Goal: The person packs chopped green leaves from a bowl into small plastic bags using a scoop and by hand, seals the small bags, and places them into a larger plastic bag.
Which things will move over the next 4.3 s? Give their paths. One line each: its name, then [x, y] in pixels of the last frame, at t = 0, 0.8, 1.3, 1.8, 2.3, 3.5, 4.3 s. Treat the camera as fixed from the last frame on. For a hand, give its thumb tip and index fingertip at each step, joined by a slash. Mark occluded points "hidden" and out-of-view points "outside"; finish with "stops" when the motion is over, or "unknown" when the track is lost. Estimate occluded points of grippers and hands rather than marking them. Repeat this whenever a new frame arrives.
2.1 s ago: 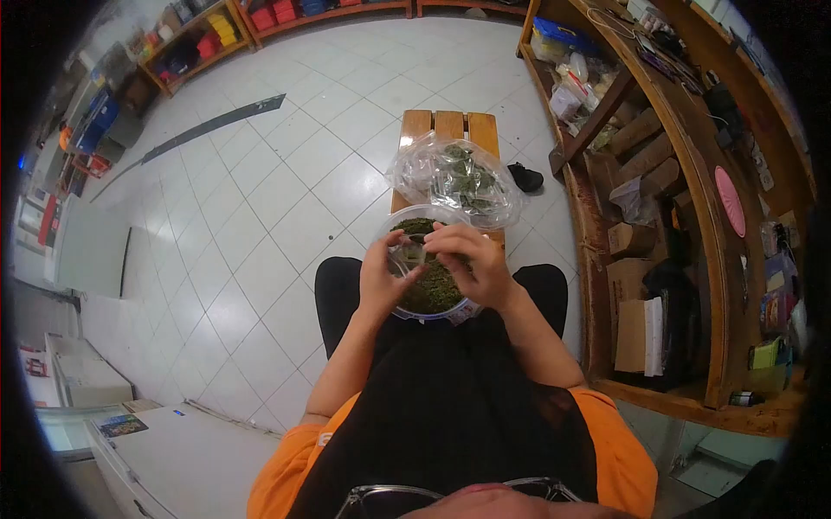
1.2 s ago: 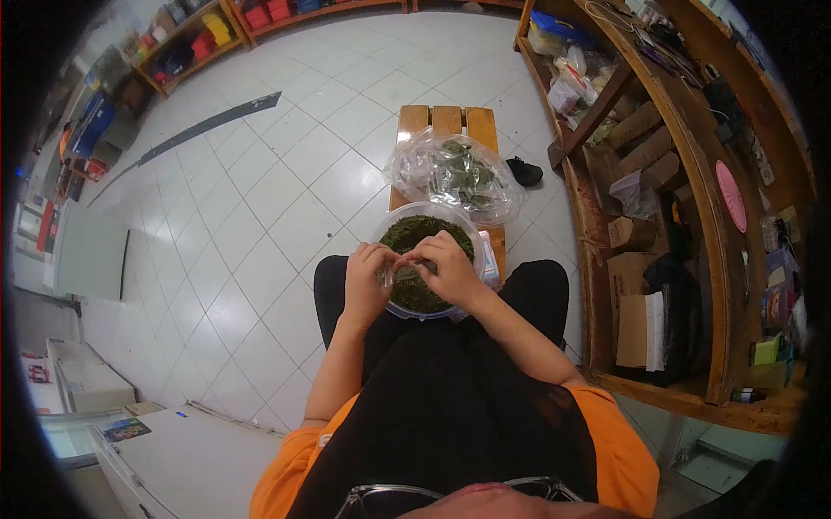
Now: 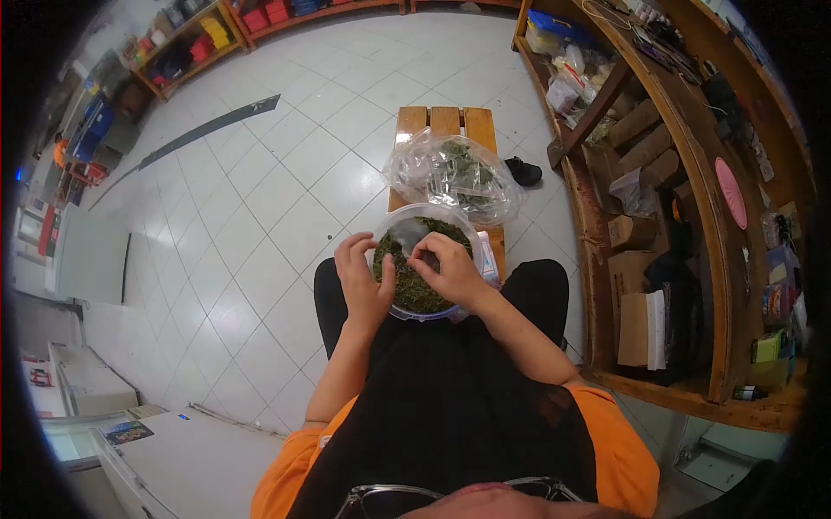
black scoop: hidden hidden hidden [443, 240] [456, 226] [396, 234] [396, 234]
small clear plastic bag: [409, 237] [401, 264] [375, 257] [368, 253] [415, 259] [404, 259] [394, 219]
left hand: [384, 257]/[373, 232] [403, 276]/[398, 269] [392, 272]/[372, 238] [387, 266]/[355, 222] [427, 273]/[409, 232] [399, 255]/[397, 247] [395, 225]/[391, 220]
right hand: [413, 267]/[415, 256] [413, 276]/[405, 262] [432, 236]/[437, 237] [434, 235]/[432, 243] [458, 224]/[458, 224] [416, 250]/[431, 254] [474, 236]/[479, 237]

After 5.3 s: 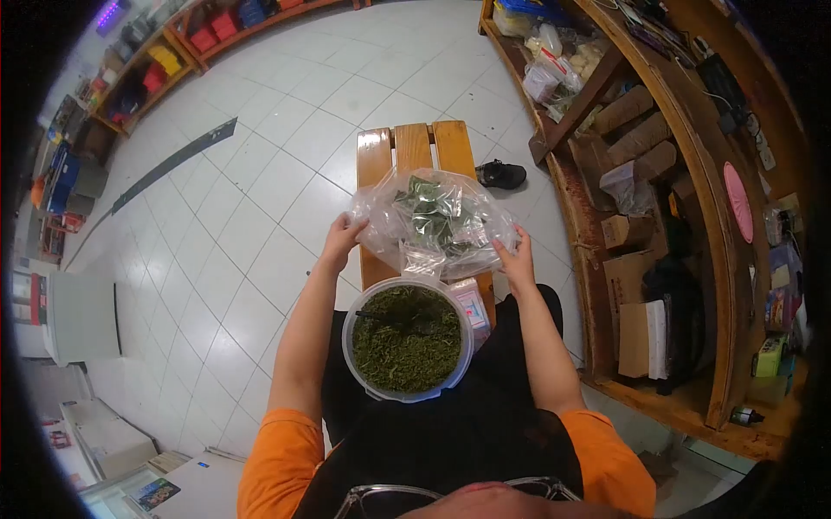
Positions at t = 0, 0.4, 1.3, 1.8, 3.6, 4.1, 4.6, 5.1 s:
left hand: [368, 220]/[364, 219] [356, 238]/[336, 225] [371, 348]/[344, 324] outside unknown
right hand: [494, 241]/[515, 226] [515, 254]/[529, 243] [470, 352]/[471, 342] [470, 344]/[471, 339] [467, 352]/[466, 345] [477, 338]/[479, 334] stops

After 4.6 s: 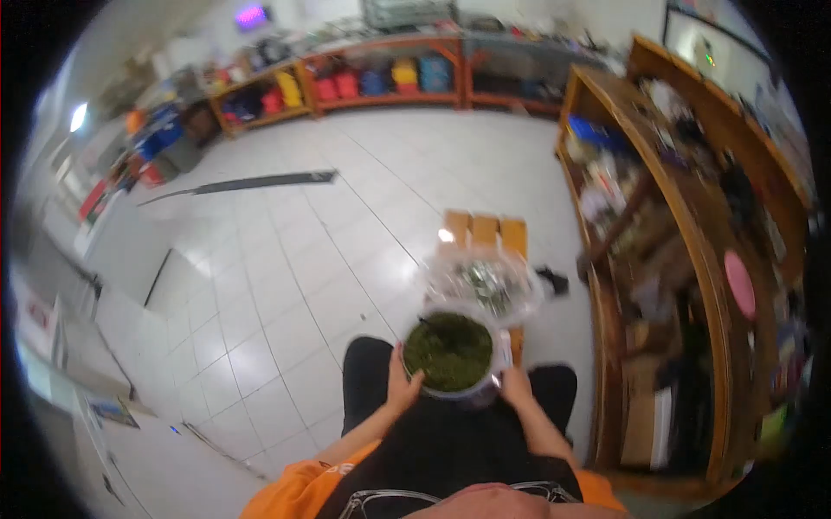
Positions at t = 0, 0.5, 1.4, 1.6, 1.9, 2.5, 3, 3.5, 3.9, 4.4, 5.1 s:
stack of small plastic bags: hidden hidden hidden hidden hidden [430, 347] [427, 358] [420, 384] [418, 369] [430, 370] [375, 340]
small clear plastic bag: hidden hidden hidden hidden hidden hidden hidden hidden [437, 332] [454, 340] [387, 325]
left hand: [421, 372]/[396, 343] [423, 382]/[392, 348] [413, 366]/[393, 340] [413, 367]/[395, 342] [411, 361]/[398, 342] [406, 308]/[434, 297] [414, 330]/[436, 318] [428, 356]/[448, 353] [424, 342]/[427, 329] [435, 359]/[429, 356] [393, 339]/[375, 308]
right hand: [498, 381]/[500, 379] [497, 382]/[501, 380] [491, 380]/[498, 375] [487, 382]/[497, 377] [495, 374]/[505, 373] [444, 367]/[435, 344] [439, 379]/[431, 362] [443, 360]/[443, 347] [461, 346]/[465, 342] [450, 356]/[453, 352] [409, 323]/[408, 308]

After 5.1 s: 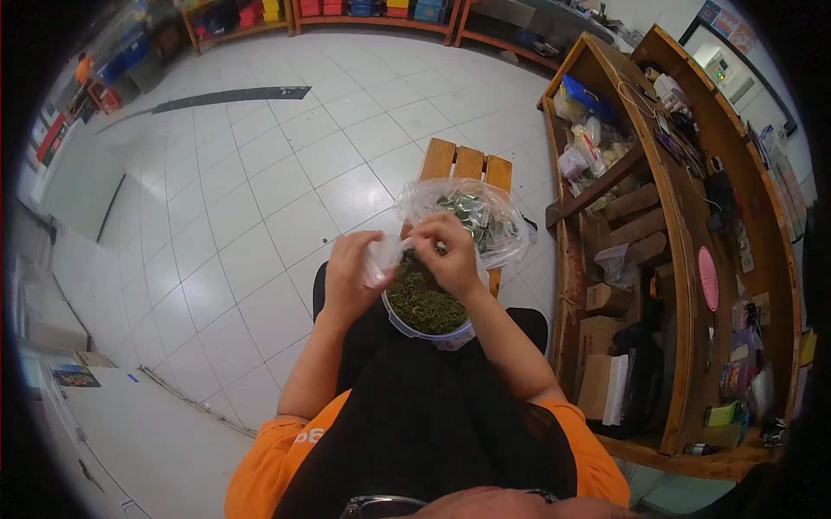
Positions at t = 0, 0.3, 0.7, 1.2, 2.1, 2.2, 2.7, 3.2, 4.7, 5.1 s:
black scoop: [410, 258] [408, 256] [431, 242] [441, 246] hidden hidden hidden hidden hidden hidden
stack of small plastic bags: [374, 270] [331, 271] [328, 280] [339, 282] [414, 282] [415, 283] [409, 301] [400, 283] [401, 291] [414, 315]
small clear plastic bag: [388, 253] [346, 262] [347, 268] [357, 272] [429, 269] [426, 272] [419, 296] [414, 271] hidden hidden
left hand: [392, 270]/[379, 232] [362, 274]/[336, 236] [360, 286]/[336, 247] [371, 292]/[349, 253] [442, 289]/[419, 252] [437, 286]/[418, 253] [414, 298]/[421, 289] [418, 283]/[414, 259] [409, 294]/[403, 288] [426, 313]/[433, 282]
right hand: [413, 252]/[413, 235] [412, 263]/[413, 254] [429, 251]/[434, 243] [430, 246]/[432, 246] [454, 279]/[454, 271] [440, 286]/[438, 277] [431, 292]/[433, 287] [439, 275]/[439, 274] [437, 289]/[442, 284] [428, 304]/[426, 286]

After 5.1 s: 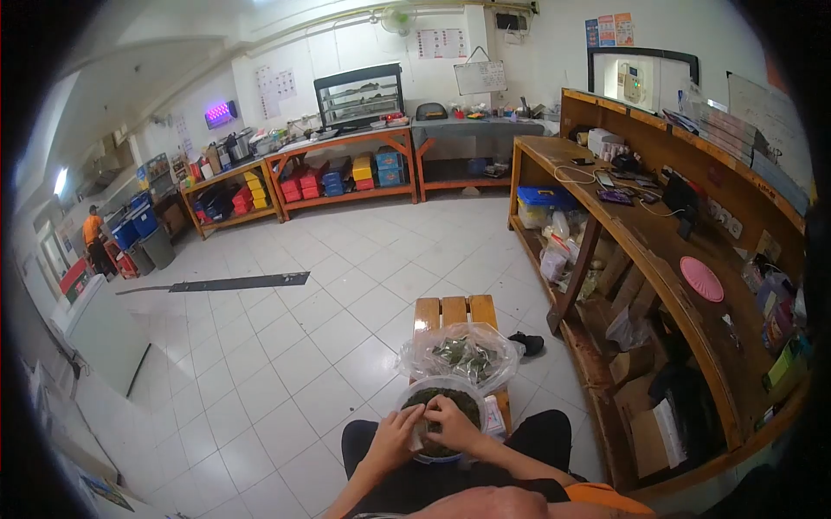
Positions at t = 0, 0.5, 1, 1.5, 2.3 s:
black scoop: hidden hidden [435, 400] [466, 383] hidden
stack of small plastic bags: [414, 439] [353, 419] [356, 423] [381, 425] [413, 422]
small clear plastic bag: [423, 428] [362, 409] [369, 414] [396, 418] [421, 413]
left hand: [425, 436]/[421, 410] [374, 413]/[352, 396] [377, 418]/[355, 398] [406, 427]/[386, 399] [429, 419]/[410, 399]
right hand: [428, 430]/[420, 416] [431, 420]/[432, 418] [435, 401]/[437, 397] [466, 379]/[469, 375] [433, 421]/[429, 414]

